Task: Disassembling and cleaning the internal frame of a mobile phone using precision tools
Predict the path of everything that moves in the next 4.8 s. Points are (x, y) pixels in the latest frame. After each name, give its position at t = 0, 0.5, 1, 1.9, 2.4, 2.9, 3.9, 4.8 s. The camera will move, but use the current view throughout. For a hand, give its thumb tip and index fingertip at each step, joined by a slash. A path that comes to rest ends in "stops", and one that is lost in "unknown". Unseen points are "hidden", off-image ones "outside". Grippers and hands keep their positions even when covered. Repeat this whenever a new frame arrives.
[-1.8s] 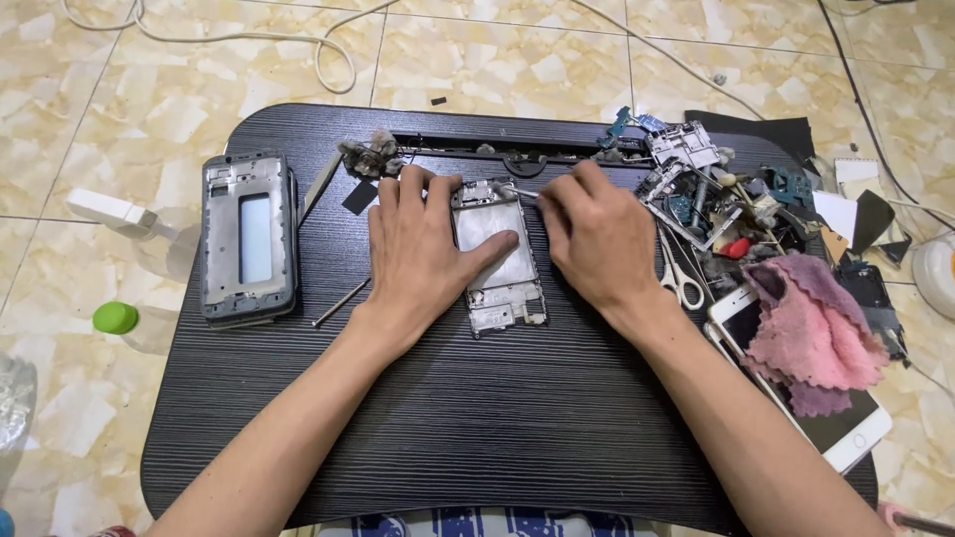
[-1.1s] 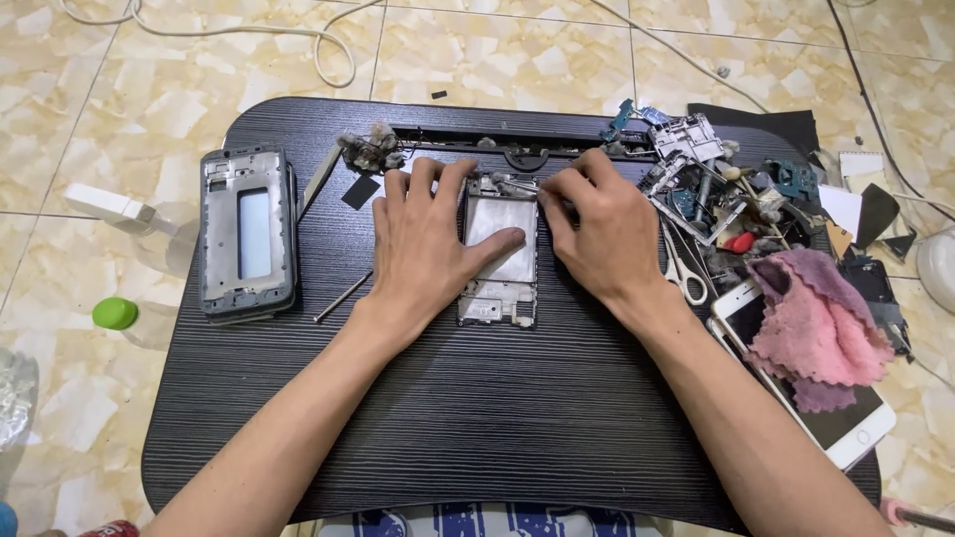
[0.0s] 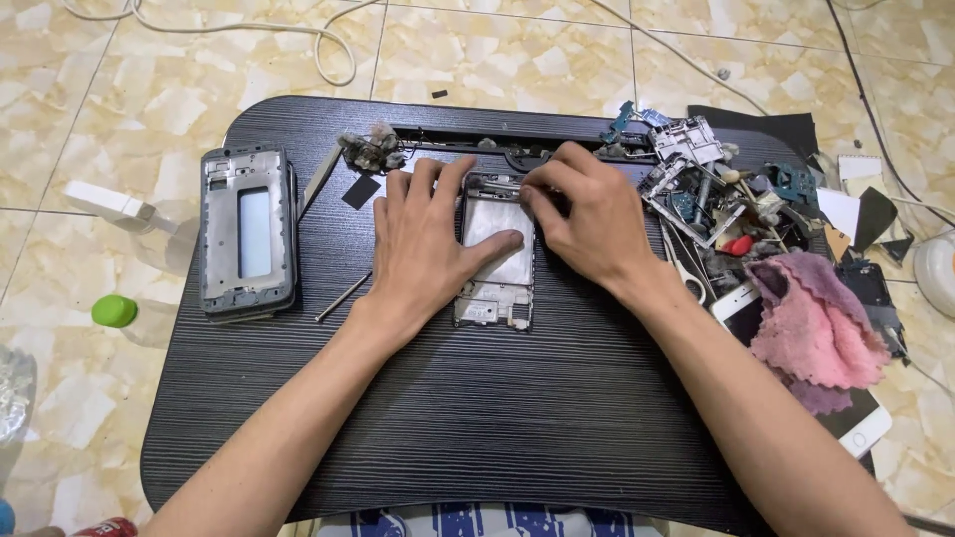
silver metal phone mid-frame: (495, 252) (496, 253) (494, 255) (493, 251) (496, 251) (499, 250) (507, 252) (519, 259)
metal tweezers: (516, 188) (508, 189) (504, 198) (511, 191) (529, 185) (533, 191) (554, 195) (588, 200)
small gray cotton wad: (475, 182) (472, 183) (465, 191) (472, 184) (487, 179) (490, 181) (507, 185) (523, 187)
left hand: (519, 237)/(473, 164) (517, 240)/(471, 181) (518, 242)/(466, 172) (516, 236)/(466, 186) (513, 234)/(471, 187) (514, 233)/(474, 189) (530, 233)/(493, 172) (531, 231)/(480, 187)
right hand: (529, 190)/(529, 190) (522, 192)/(522, 193) (516, 198)/(518, 199) (524, 194)/(524, 192) (543, 190)/(550, 186) (541, 193)/(543, 194) (560, 200)/(561, 199) (578, 199)/(594, 200)

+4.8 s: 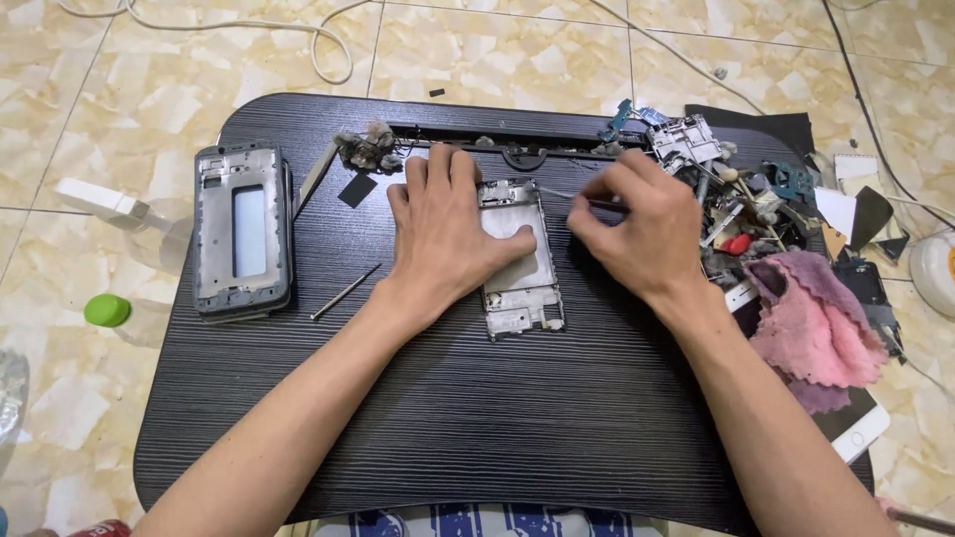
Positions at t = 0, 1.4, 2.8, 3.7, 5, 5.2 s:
silver metal phone mid-frame: (516, 258) (519, 252) (522, 248) (528, 237) (522, 254) (522, 254)
metal tweezers: (585, 200) (519, 224) (555, 240) (304, 214) (530, 201) (526, 206)
small gray cotton wad: (521, 186) (486, 210) (516, 230) (257, 229) hidden hidden
left hand: (528, 230)/(478, 187) (542, 269)/(489, 174) (550, 267)/(491, 164) (493, 283)/(465, 290) (379, 204)/(334, 163) (352, 223)/(249, 186)
right hand: (576, 199)/(591, 199) (534, 222)/(537, 231) (565, 234)/(571, 239) (300, 217)/(313, 210) (535, 198)/(531, 195) (530, 206)/(529, 204)

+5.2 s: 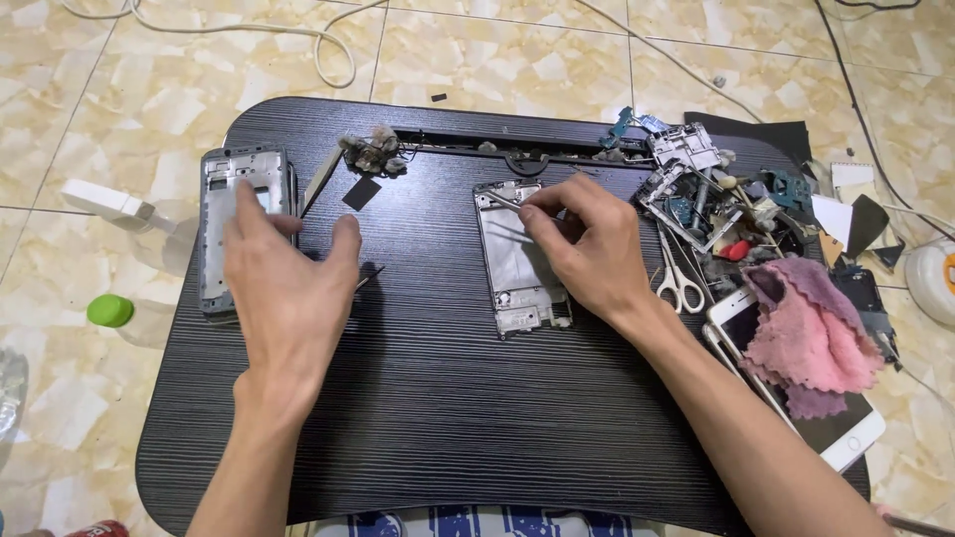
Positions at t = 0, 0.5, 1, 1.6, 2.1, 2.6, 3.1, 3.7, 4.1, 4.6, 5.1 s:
silver metal phone mid-frame: (521, 258) (512, 258) (519, 244) (493, 222) (501, 218) (493, 222) (512, 228) (516, 230) (511, 239) stops
metal tweezers: (524, 210) (552, 212) (549, 202) (571, 199) (540, 194) (556, 191) (564, 192) (569, 206) (570, 201) (559, 210) (561, 206)
left hand: (350, 226)/(248, 189) (475, 230)/(462, 203) (528, 238)/(495, 147) (490, 218)/(464, 105) (462, 150)/(487, 130) (441, 151)/(469, 132) (471, 157)/(464, 154) (477, 152)/(471, 149) (476, 160)/(486, 144) (475, 174)/(489, 158) (476, 170)/(498, 165)
right hand: (528, 210)/(526, 208) (536, 215)/(549, 213) (546, 213)/(544, 209) (559, 208)/(557, 178) (555, 209)/(551, 181) (570, 192)/(582, 184) (550, 209)/(565, 169) (542, 196)/(541, 187) (535, 193)/(538, 187) (524, 202)/(531, 198) (531, 200)/(541, 197)

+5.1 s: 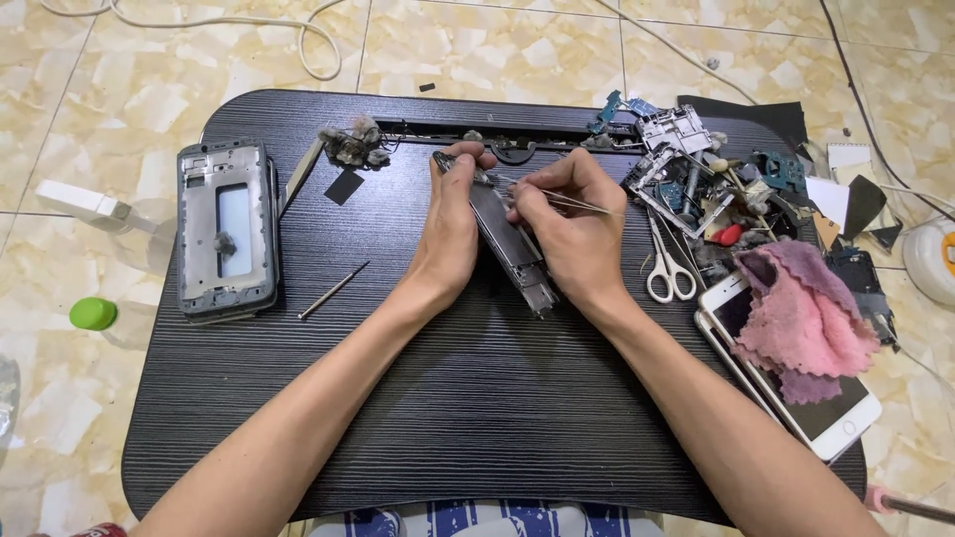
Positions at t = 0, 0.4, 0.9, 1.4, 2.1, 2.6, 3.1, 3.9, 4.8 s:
metal tweezers: (552, 195) (567, 199) (555, 199) (553, 194) (556, 195) (569, 198) (565, 195) (567, 197) (591, 189)
left hand: (463, 160)/(487, 154) (451, 165)/(473, 150) (468, 163)/(492, 153) (468, 155)/(497, 148) (463, 148)/(492, 139) (467, 152)/(492, 149) (478, 150)/(511, 151) (467, 154)/(500, 152) (465, 156)/(486, 148)
right hand: (520, 190)/(531, 186) (535, 186)/(541, 183) (522, 194)/(529, 190) (524, 188)/(533, 185) (527, 189)/(537, 184) (536, 181)/(543, 184) (529, 186)/(545, 186) (530, 184)/(549, 187) (547, 172)/(567, 177)

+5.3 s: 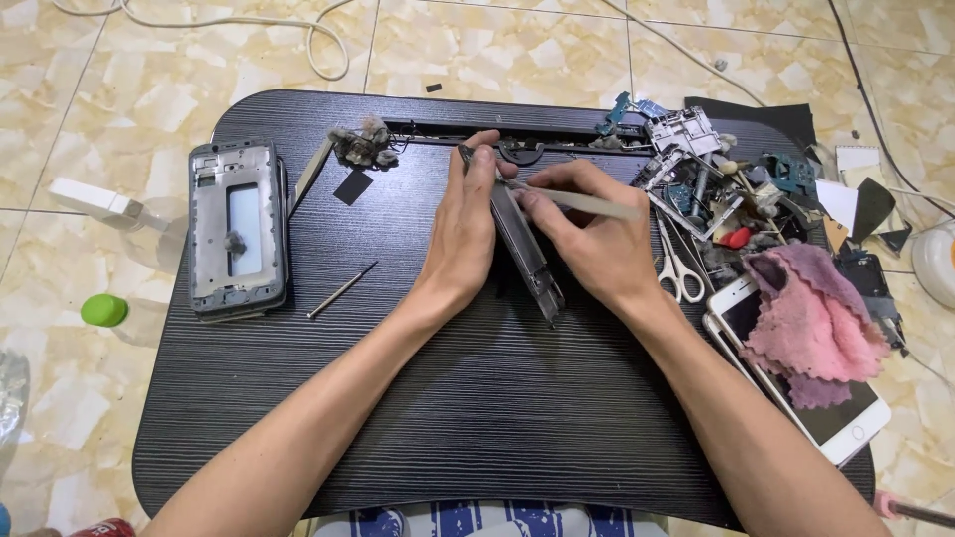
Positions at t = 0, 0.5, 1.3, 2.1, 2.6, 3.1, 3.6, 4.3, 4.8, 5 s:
metal tweezers: (571, 200) (562, 225) (563, 219) (561, 221) (562, 218) (564, 218) stops
left hand: (482, 148)/(495, 136) (480, 151)/(498, 139) (474, 155)/(495, 145) (474, 153)/(495, 144) (472, 145)/(494, 128) (520, 225)/(487, 125) (503, 223)/(483, 123) stops
right hand: (520, 200)/(529, 182) (522, 199)/(526, 204) (520, 195)/(524, 206) (520, 195)/(525, 210) (523, 189)/(527, 201) (527, 189)/(531, 202) (529, 187)/(528, 204) (524, 193)/(525, 208) stops

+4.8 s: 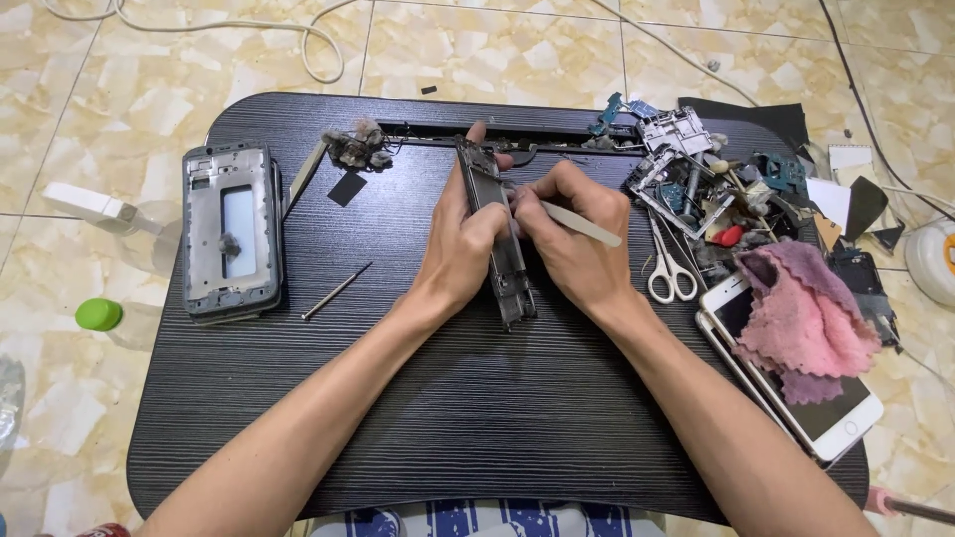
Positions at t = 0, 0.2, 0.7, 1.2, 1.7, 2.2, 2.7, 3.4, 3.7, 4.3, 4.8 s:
silver metal phone mid-frame: (497, 234) (497, 234) (496, 233) (478, 210) (467, 204) (459, 199) (461, 199) stops
metal tweezers: (564, 216) (565, 221) (573, 213) (586, 207) stops
left hand: (501, 229)/(477, 129) (502, 228)/(479, 129) (506, 230)/(482, 126) (499, 209)/(526, 139) (480, 206)/(520, 163) (474, 192)/(499, 177) (471, 205)/(503, 181) (470, 206)/(503, 185) (473, 213)/(504, 189) stops
right hand: (526, 191)/(525, 210) (524, 195)/(522, 214) (530, 192)/(530, 188) (536, 198)/(543, 194) (536, 195)/(545, 192) (523, 201)/(532, 200) (531, 189)/(540, 191) (534, 195)/(541, 199) stops

